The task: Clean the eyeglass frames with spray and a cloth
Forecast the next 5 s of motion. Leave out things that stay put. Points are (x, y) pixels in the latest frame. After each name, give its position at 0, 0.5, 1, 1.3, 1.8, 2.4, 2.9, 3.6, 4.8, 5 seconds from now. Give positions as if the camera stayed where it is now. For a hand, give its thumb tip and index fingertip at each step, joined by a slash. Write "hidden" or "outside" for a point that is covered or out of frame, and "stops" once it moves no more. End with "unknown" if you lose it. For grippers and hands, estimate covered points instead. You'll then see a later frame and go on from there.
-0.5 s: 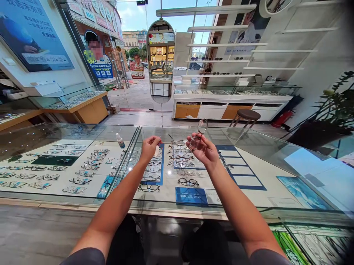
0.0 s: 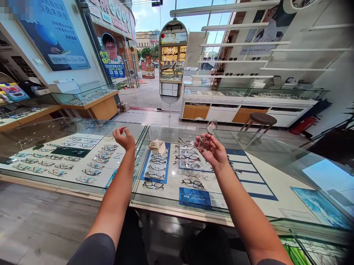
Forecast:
round dark-rimmed eyeglasses: (208, 135) (208, 135) (207, 135) (208, 135) (196, 136) (198, 112) (186, 119) (176, 125) (186, 118) (188, 119)
small spray bottle: (130, 137) (130, 137) (130, 137) (127, 138) (150, 137) (171, 116) (162, 110) (168, 116) (177, 125) (171, 123)
left hand: (125, 131)/(126, 128) (124, 132)/(123, 129) (130, 132)/(122, 129) (134, 136)/(129, 134) (153, 130)/(151, 132) (175, 114)/(171, 121) (152, 97)/(161, 127) (172, 112)/(165, 130) (183, 124)/(170, 137) (171, 119)/(166, 132)
right hand: (210, 136)/(209, 137) (209, 136)/(209, 137) (210, 137)/(208, 137) (209, 137)/(208, 138) (201, 140)/(199, 139) (198, 113)/(200, 116) (188, 118)/(189, 122) (175, 125)/(178, 129) (187, 116)/(188, 120) (191, 116)/(192, 121)

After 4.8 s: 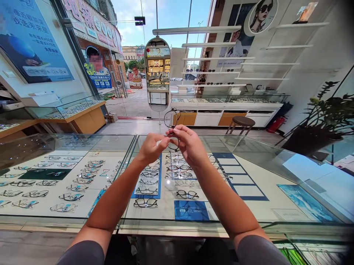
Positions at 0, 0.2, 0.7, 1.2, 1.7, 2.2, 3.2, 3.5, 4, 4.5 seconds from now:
round dark-rimmed eyeglasses: (173, 130) (174, 132) (178, 145) (180, 143) (179, 144) (178, 144) (178, 145) (174, 142) (185, 122) (185, 123)
small spray bottle: (161, 142) (154, 141) (116, 148) (119, 150) stops
beige cleaning cloth: (148, 161) (148, 161) (148, 161) (148, 161) (148, 161) (149, 161) (142, 155) (142, 160) (156, 162) (161, 154)
left hand: (170, 137)/(159, 150) (156, 133)/(154, 146) (122, 147)/(118, 142) (123, 150)/(118, 144) (124, 150)/(114, 144) (144, 160)/(144, 158) (139, 139)/(137, 143) (149, 125)/(147, 129) (162, 129)/(163, 132) (161, 127)/(159, 138)
right hand: (173, 129)/(174, 132) (176, 130)/(178, 134) (178, 142)/(179, 144) (180, 142)/(181, 144) (179, 143)/(180, 145) (178, 143)/(179, 146) (178, 143)/(178, 146) (174, 141)/(175, 144) (186, 120)/(187, 125) (185, 122)/(186, 126)

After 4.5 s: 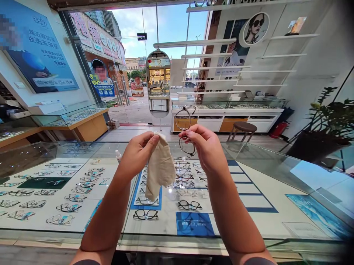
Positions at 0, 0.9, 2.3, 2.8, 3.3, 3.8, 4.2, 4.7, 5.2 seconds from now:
round dark-rimmed eyeglasses: (185, 132) (183, 132) (180, 135) (169, 139) (178, 133) (181, 131) (180, 131) stops
beige cleaning cloth: (160, 166) (160, 165) (162, 170) (160, 168) (169, 162) (178, 159) (178, 160) (176, 160) (174, 154)
left hand: (161, 136)/(159, 147) (162, 138)/(165, 137) (173, 151)/(168, 148) (175, 149)/(156, 148) (174, 141)/(175, 141) (178, 139)/(172, 139) (178, 139)/(175, 147) (176, 141)/(169, 140) (175, 136)/(166, 138)
right hand: (184, 131)/(186, 135) (183, 131)/(184, 136) (179, 133)/(180, 138) (169, 139)/(170, 143) (175, 132)/(177, 136) (178, 131)/(180, 135) (178, 129)/(179, 132) (180, 128)/(179, 132) (177, 129)/(177, 134)

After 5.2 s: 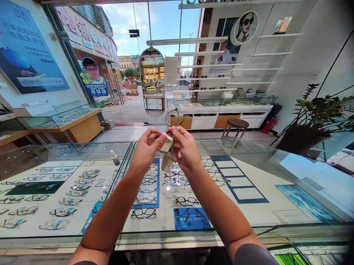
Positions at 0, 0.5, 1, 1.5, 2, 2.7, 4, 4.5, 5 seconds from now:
round dark-rimmed eyeglasses: (173, 130) (171, 130) (168, 130) (167, 130) (167, 129) (167, 130) (159, 138) (161, 141) (161, 142)
beige cleaning cloth: (168, 151) (167, 156) (165, 150) (165, 143) (164, 146) (163, 142) (155, 138) stops
left hand: (169, 134)/(161, 136) (172, 138)/(169, 148) (171, 142)/(172, 145) (172, 136)/(171, 133) (168, 134)/(173, 135) (166, 133)/(170, 135) (156, 131)/(156, 130) (161, 135)/(159, 131) (159, 130)/(159, 131)
right hand: (171, 127)/(171, 131) (170, 128)/(170, 132) (170, 128)/(169, 131) (170, 128)/(170, 134) (170, 127)/(170, 130) (169, 129)/(170, 135) (159, 135)/(160, 142) (158, 137)/(161, 143) (158, 141)/(163, 146)

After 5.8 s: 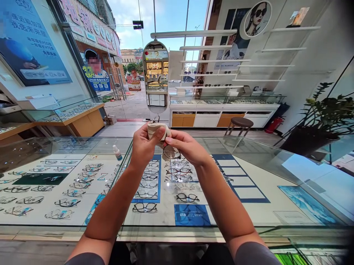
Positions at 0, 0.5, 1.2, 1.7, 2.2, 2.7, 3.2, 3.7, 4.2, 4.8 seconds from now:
round dark-rimmed eyeglasses: (165, 141) (167, 139) (179, 130) (178, 141) (180, 140) (165, 119) (169, 120) stops
beige cleaning cloth: (159, 133) (161, 133) (145, 142) (145, 147) (146, 146) (137, 143) (141, 144) (142, 144) (145, 145) (146, 145)
left hand: (164, 127)/(163, 129) (168, 135)/(165, 129) (143, 119)/(144, 122) (169, 147)/(161, 120) (171, 146)/(164, 123) (157, 129)/(141, 112) (161, 131)/(144, 115) (162, 131)/(145, 115) (163, 130)/(147, 113) (159, 126)/(144, 113)
right hand: (165, 139)/(166, 145) (167, 136)/(168, 143) (181, 124)/(181, 133) (178, 135)/(181, 145) (180, 131)/(180, 146) (182, 133)/(190, 113) (186, 130)/(191, 114) stops

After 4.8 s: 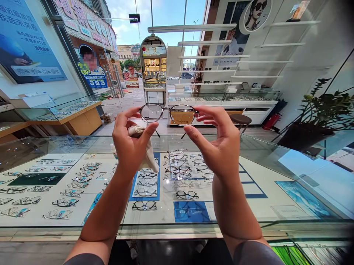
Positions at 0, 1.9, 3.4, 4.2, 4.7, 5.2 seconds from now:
left hand: (157, 123)/(141, 109) (159, 125)/(142, 109) (156, 121)/(134, 107) (160, 126)/(137, 112) (162, 126)/(138, 111) (161, 124)/(138, 109)
right hand: (187, 127)/(191, 109) (187, 125)/(191, 106) (191, 120)/(186, 107) (199, 115)/(192, 109) stops

